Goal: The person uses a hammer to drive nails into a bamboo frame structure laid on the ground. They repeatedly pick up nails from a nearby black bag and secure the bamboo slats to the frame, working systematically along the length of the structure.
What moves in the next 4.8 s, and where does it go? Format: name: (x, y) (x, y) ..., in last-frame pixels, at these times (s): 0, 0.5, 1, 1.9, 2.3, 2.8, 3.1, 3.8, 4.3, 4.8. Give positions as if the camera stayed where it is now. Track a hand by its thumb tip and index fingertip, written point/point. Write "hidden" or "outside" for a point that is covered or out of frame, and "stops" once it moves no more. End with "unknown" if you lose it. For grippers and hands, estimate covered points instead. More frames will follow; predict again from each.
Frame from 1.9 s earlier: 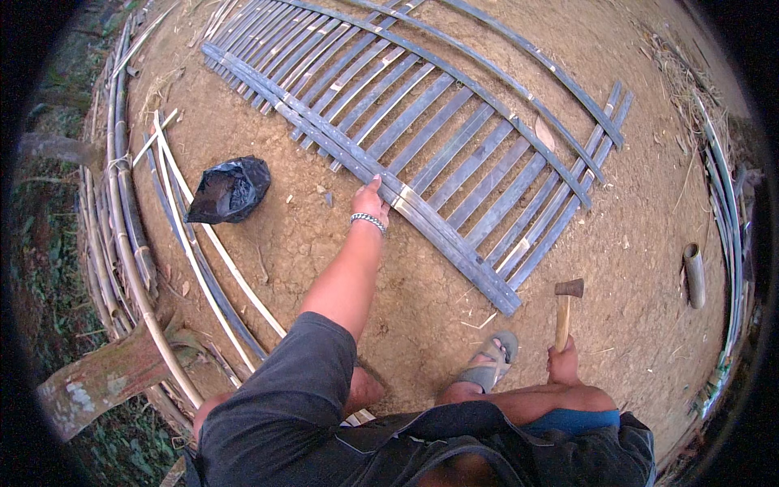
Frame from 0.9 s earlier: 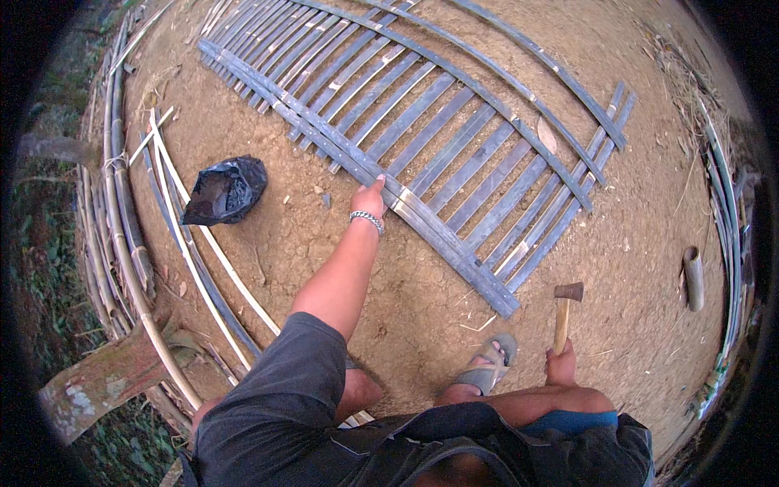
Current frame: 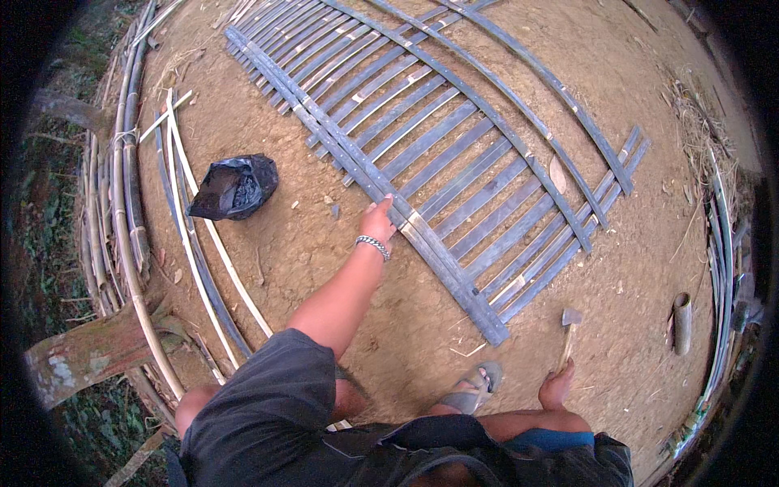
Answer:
wooden-handled hatchet hammer: (568, 338) (538, 364) stops
small flat grey stone: (335, 211) (335, 211) (335, 211) (334, 211) (371, 214) (382, 214) (382, 215) (380, 216) hidden hidden
left hand: (388, 196)/(387, 199) (395, 200)/(393, 204) (408, 256)/(398, 250) (342, 219)/(332, 216) (371, 220)/(365, 217) (385, 217)/(383, 213) (384, 219)/(382, 213) (386, 220)/(381, 213) (372, 185)/(362, 171) (381, 152)/(371, 130)
right hand: (550, 375)/(570, 359) (549, 298)/(564, 270) (526, 291)/(535, 264) (462, 273)/(462, 241) (435, 259)/(442, 232) (435, 259)/(441, 233) (435, 259)/(442, 233) (436, 260)/(441, 234) (436, 262)/(441, 235) (490, 298)/(507, 269)

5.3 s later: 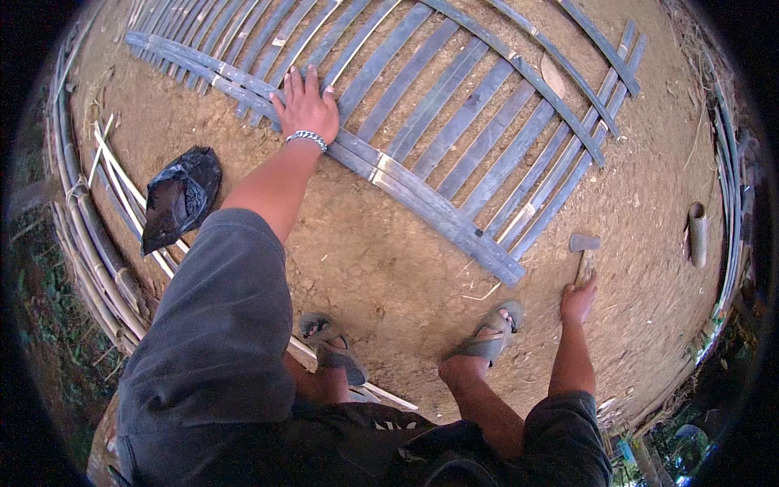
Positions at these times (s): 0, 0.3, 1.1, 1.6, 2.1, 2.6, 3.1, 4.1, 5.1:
wooden-handled hatchet hammer: (582, 264) (579, 263) (338, 157) (340, 148) (383, 190) (354, 213) (339, 179) (595, 327) (564, 316)
left hand: (327, 87)/(307, 65) (336, 85)/(314, 62) (341, 81)/(324, 55) unknown
right hand: (572, 287)/(593, 271) (562, 292)/(580, 277) (418, 205)/(431, 180) (417, 205)/(430, 181) (414, 211)/(423, 188) (410, 226)/(420, 206) (420, 217)/(426, 199) (577, 352)/(582, 349) (545, 342)/(551, 336)

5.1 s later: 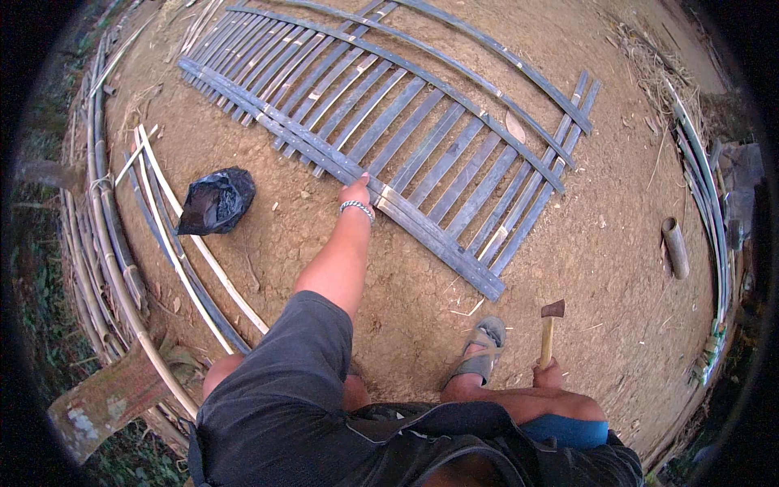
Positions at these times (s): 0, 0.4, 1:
wooden-handled hatchet hammer: (548, 330) (547, 321) (544, 310)
left hand: (364, 174)/(360, 176) (349, 185)/(350, 185) (214, 197)/(210, 196)
right hand: (535, 367)/(541, 362) (535, 358)/(541, 354) (537, 348)/(541, 343)

